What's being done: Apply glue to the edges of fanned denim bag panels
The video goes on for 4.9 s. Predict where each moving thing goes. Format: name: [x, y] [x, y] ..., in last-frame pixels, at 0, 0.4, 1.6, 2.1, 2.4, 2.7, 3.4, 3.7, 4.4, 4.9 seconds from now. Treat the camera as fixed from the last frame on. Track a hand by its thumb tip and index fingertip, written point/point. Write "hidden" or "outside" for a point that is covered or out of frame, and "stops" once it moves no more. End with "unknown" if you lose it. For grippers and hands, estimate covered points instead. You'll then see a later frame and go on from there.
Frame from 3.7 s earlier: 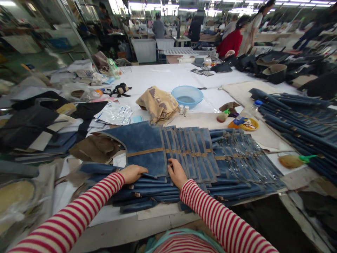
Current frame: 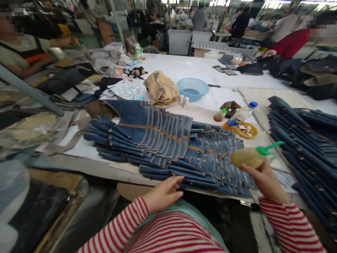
large glue squeeze bottle with green nozzle: [249, 157] [174, 176] [200, 102] [197, 102] [196, 102] [195, 103] [201, 107] [201, 107] [201, 110] [200, 118]
left hand: [183, 194]/[185, 178] [173, 177]/[185, 169] unknown
right hand: [242, 166]/[245, 153] [180, 185]/[186, 160] [202, 103]/[206, 95] [196, 101]/[202, 95] [196, 101]/[201, 96] [197, 101]/[202, 97] [203, 104]/[208, 102] [203, 105]/[208, 102] [204, 108]/[207, 105] [203, 117]/[206, 113]

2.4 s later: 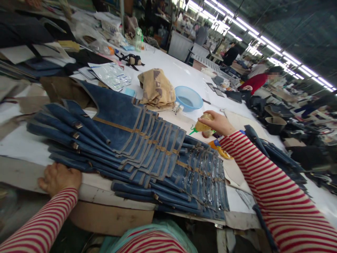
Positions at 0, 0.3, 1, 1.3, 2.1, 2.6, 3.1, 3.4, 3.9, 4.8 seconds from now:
large glue squeeze bottle with green nozzle: [203, 124] [201, 123] [203, 127] [203, 127] [202, 131] [200, 139] [196, 147] [195, 151] [193, 154] [190, 169]
right hand: [199, 119]/[203, 114] [199, 119]/[203, 115] [203, 123]/[206, 120] [203, 123]/[206, 121] [202, 127]/[204, 124] [200, 136]/[202, 131] [196, 148]/[198, 139] [195, 152]/[197, 143] [192, 156]/[194, 147] [192, 167]/[192, 160]

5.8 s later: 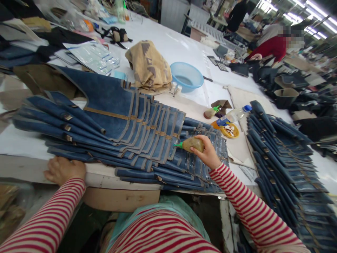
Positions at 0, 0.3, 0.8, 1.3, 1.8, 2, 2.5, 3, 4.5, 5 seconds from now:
large glue squeeze bottle with green nozzle: [192, 145] [191, 142] [193, 137] [194, 129] [198, 118] [200, 115] [197, 125] [193, 111] [186, 139] [185, 147]
right hand: [192, 149]/[194, 138] [190, 147]/[192, 136] [192, 144]/[194, 133] [193, 134]/[196, 123] [197, 119]/[203, 111] [199, 115]/[205, 109] [197, 122]/[199, 116] [192, 111]/[198, 103] [186, 137]/[188, 130] [186, 144]/[187, 137]

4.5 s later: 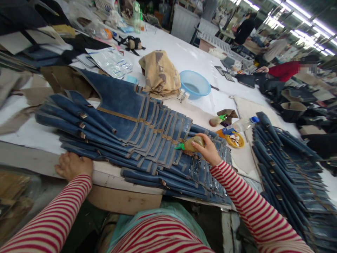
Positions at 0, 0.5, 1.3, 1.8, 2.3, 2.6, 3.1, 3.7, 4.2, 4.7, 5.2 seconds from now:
large glue squeeze bottle with green nozzle: [193, 145] [191, 153] [190, 160] [191, 148] [192, 145] [192, 142] [192, 137] [196, 122] [194, 129] [191, 118] [189, 120]
right hand: [193, 143]/[195, 136] [193, 150]/[193, 143] [190, 162]/[191, 150] [190, 151]/[192, 142] [191, 148]/[193, 139] [191, 146]/[194, 136] [190, 142]/[194, 132] [194, 124]/[199, 115] [193, 128]/[196, 121] [190, 118]/[195, 109] [188, 119]/[192, 112]

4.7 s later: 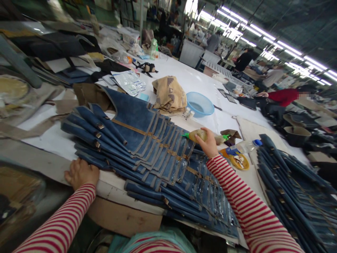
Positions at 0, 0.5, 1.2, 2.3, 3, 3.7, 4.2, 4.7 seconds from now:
large glue squeeze bottle with green nozzle: [197, 136] [195, 138] [193, 149] [190, 168] [188, 171] [189, 163] [190, 156] [191, 149]
right hand: [196, 136]/[201, 129] [194, 137]/[198, 131] [192, 150]/[195, 142] [191, 167]/[191, 159] [189, 171]/[190, 161] [189, 165]/[190, 155] [190, 160]/[192, 149] [190, 152]/[192, 143]

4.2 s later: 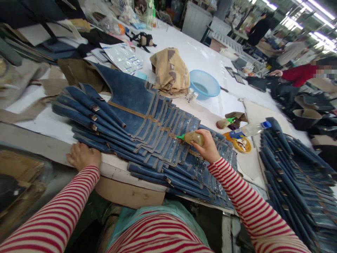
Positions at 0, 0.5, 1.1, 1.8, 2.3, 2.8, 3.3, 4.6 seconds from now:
large glue squeeze bottle with green nozzle: [193, 138] [194, 131] [197, 118] [196, 111] [192, 120] [189, 126] [187, 133] [182, 151]
right hand: [192, 142]/[195, 132] [193, 135]/[196, 125] [194, 119]/[199, 110] [195, 110]/[200, 103] [190, 117]/[194, 111] [187, 125]/[190, 118] [185, 133]/[187, 124] [184, 150]/[185, 142]

